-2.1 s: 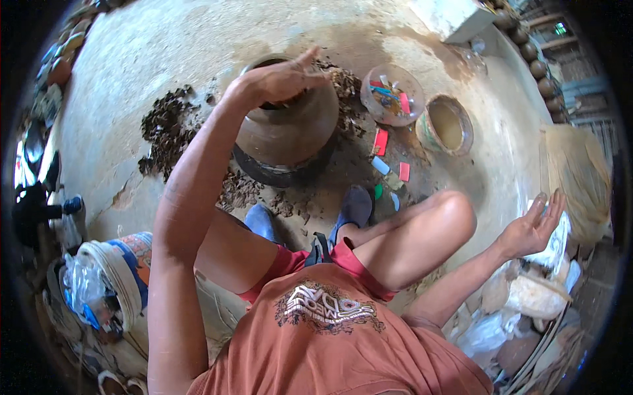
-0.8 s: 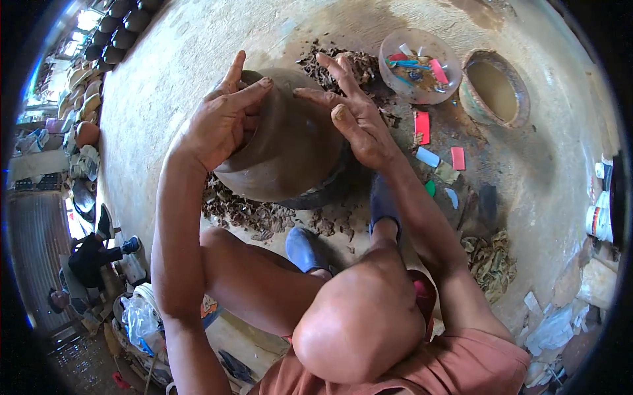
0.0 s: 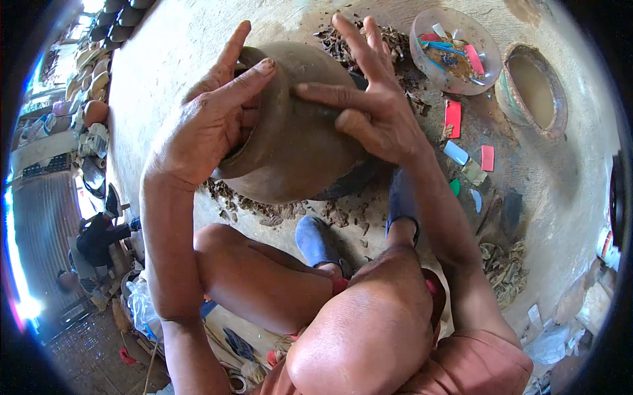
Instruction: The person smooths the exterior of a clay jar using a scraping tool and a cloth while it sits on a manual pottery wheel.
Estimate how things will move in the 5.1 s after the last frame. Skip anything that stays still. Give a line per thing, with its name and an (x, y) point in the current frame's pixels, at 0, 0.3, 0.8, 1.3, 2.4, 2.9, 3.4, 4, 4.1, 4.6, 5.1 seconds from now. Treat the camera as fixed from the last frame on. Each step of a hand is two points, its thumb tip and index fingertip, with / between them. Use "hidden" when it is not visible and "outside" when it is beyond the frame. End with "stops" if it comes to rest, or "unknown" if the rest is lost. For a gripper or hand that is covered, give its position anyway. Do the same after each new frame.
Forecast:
left hand: (265, 64)/(250, 38) (269, 60)/(248, 37) (258, 55)/(246, 33) (246, 59)/(258, 30) (237, 62)/(251, 34) (237, 57)/(250, 34) (270, 78)/(259, 28) (258, 77)/(247, 41) (244, 86)/(236, 47) (93, 133)/(110, 104) (96, 131)/(106, 98)
right hand: (329, 124)/(308, 93) (354, 78)/(319, 62) (340, 128)/(308, 95) (339, 93)/(305, 53) (319, 115)/(299, 62) (316, 183)/(301, 113) (317, 181)/(308, 110) (303, 233)/(288, 171) (333, 204)/(332, 140) (498, 237)/(517, 232) (489, 271)/(492, 267)

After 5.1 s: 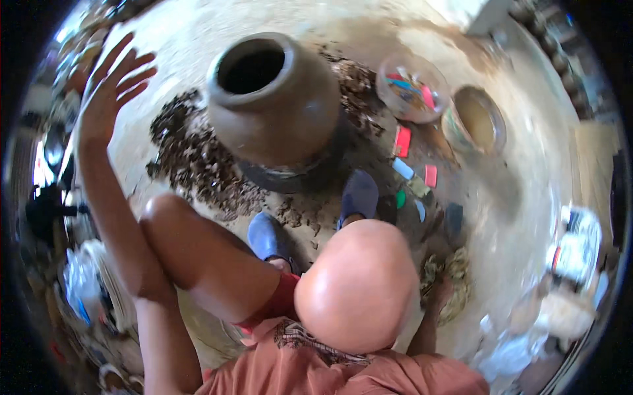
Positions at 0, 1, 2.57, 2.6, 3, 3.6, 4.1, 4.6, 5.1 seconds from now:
brown clay jar: (274, 102) (242, 110) (266, 119) (267, 120) (257, 117) (258, 115) (271, 113) (270, 111) (266, 114)
dark round pottery wheel: (302, 174) (321, 159) (292, 180) (292, 181) (295, 182) (301, 177) (292, 185) stops
pale blue curved scraper: (420, 210) (417, 208) (299, 72) (299, 73) (294, 85) (316, 79) (288, 114) (278, 108) (320, 130)
left hand: (120, 58)/(132, 42) (240, 167)/(242, 164) (239, 169)/(243, 165) (241, 171)/(245, 168) (263, 191)/(268, 190) (265, 190)/(267, 191) (262, 190)/(257, 188) (269, 189)/(265, 191) (260, 192)/(260, 188)
right hand: (436, 279)/(439, 276) (422, 219)/(421, 207) (318, 84)/(303, 69) (318, 85)/(303, 71) (310, 106)/(299, 89) (334, 92)/(322, 74) (301, 142)/(283, 126) (293, 139)/(277, 122) (333, 138)/(322, 127)

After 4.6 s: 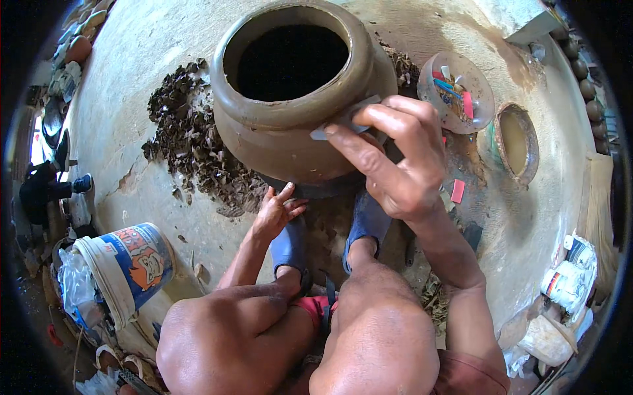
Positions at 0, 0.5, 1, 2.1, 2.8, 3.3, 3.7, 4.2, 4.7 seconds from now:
brown clay jar: (302, 94) (297, 96) (293, 99) (301, 96) (313, 89) (325, 100) stops
dark round pottery wheel: (318, 189) (323, 190) (332, 188) (332, 187) (337, 185) (383, 165) (386, 165) (367, 178) (353, 182)
pale blue curved scraper: (343, 118) (387, 155) (377, 75) (412, 69) (351, 167) (426, 134) (431, 118) (377, 70) (362, 78)
left hand: (289, 184)/(283, 183) (279, 185)/(278, 179) (259, 171)/(262, 164) (254, 156)/(259, 149) (194, 134)/(179, 129) (351, 16)/outside (345, 16)/outside (345, 22)/outside (358, 35)/outside
right hand: (352, 161)/(339, 138) (395, 163)/(388, 149) (397, 92)/(388, 77) (422, 78)/(416, 58) (369, 180)/(356, 161) (432, 143)/(438, 129) (435, 128)/(441, 115) (391, 98)/(383, 73) (380, 105)/(367, 86)

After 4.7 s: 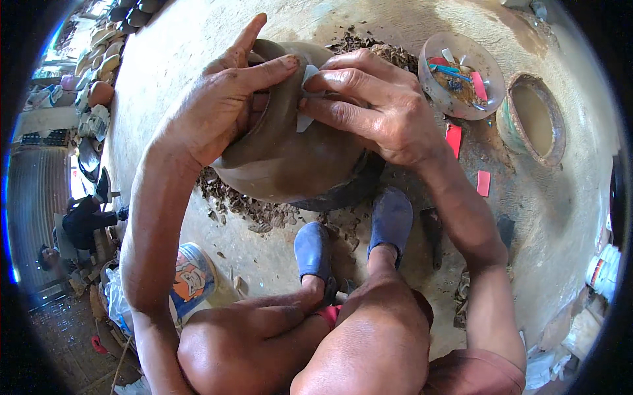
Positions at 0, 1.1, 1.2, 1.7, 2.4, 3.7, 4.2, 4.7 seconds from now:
pale blue curved scraper: (307, 99) (346, 125) (342, 111) (346, 136) (314, 159) (328, 158) (335, 128) (345, 120)
left hand: (288, 61)/(261, 29) (280, 64)/(272, 30) (294, 67)/(286, 30) (305, 74)/(269, 39) (301, 76)/(274, 44) (294, 67)/(266, 39) (300, 67)/(266, 39) (291, 79)/(276, 23)
right hand: (332, 120)/(313, 105) (366, 149)/(348, 131) (365, 135)/(346, 115) (370, 150)/(350, 133) (350, 174)/(328, 155) (355, 180)/(338, 157) (355, 155)/(337, 136) (361, 147)/(347, 127)

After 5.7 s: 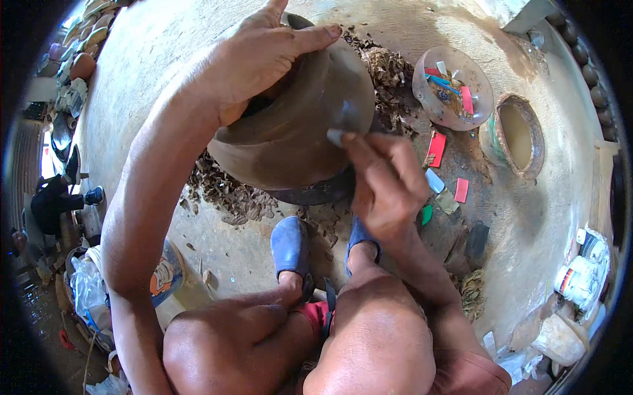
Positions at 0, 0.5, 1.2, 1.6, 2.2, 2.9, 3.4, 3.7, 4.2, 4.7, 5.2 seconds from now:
brown clay jar: (294, 109) (286, 102) (282, 103) (284, 103) (292, 102) (275, 108) (283, 111) (280, 111) (283, 109) (271, 110) (276, 110)
dark round pottery wheel: (321, 192) (321, 192) (315, 195) (329, 185) (329, 191) (354, 167) (350, 163) (345, 166) (349, 166) (341, 167) (344, 168)
pale blue curved scraper: (337, 137) (397, 94) (318, 167) (353, 81) (371, 97) (394, 141) (359, 168) (358, 167) (366, 160) (357, 162) (361, 163)
left hand: (325, 30)/(276, 14) (136, 91)/(141, 85) (255, 168)/(260, 167) (268, 183)/(279, 184) (261, 163)/(267, 164) (129, 113)/(115, 107) (320, 84)/(313, 14) (327, 89)/(321, 14) (314, 56)/(280, 10) (311, 49)/(281, 14) (305, 47)/(266, 8)
right hand: (364, 162)/(350, 136) (409, 102)/(409, 89) (351, 170)/(343, 155) (380, 97)/(371, 80) (380, 115)/(373, 99) (395, 144)/(395, 139) (361, 165)/(361, 162) (361, 164)/(360, 163) (366, 157)/(364, 156) (361, 160)/(361, 157) (360, 162)/(361, 161)

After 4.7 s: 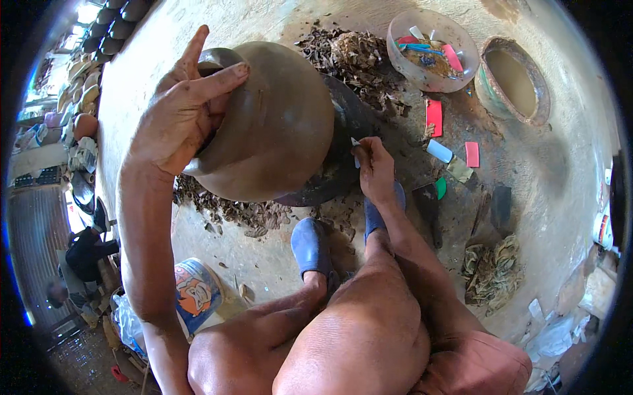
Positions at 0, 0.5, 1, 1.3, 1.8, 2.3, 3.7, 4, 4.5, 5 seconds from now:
brown clay jar: (259, 123) (264, 122) (268, 121) (272, 120) (264, 122) (258, 118) (286, 104) (284, 105) (280, 112) (280, 112)
dark round pottery wheel: (340, 160) (343, 160) (344, 161) (349, 160) (323, 186) (338, 171) (291, 192) (290, 193) (289, 200) (360, 145)
pale blue curved scraper: (355, 151) (359, 152) (362, 151) (370, 135) (304, 97) (442, 168) (399, 192) stops
left hand: (247, 67)/(225, 40) (241, 67)/(211, 40) (250, 73)/(236, 36) (242, 78)/(230, 41) (249, 74)/(238, 35) (129, 142)/(129, 129) (251, 156)/(236, 154) (278, 181)/(261, 180) (257, 165)/(251, 160) (294, 191)/(276, 184)
right hand: (362, 148)/(361, 146) (362, 151)/(362, 149) (364, 150)/(362, 146) (368, 135)/(367, 131) (329, 112)/(317, 96) (453, 173)/(450, 156) (260, 214)/(243, 159) (260, 211)/(245, 157) (260, 219)/(244, 165) (255, 212)/(246, 160)

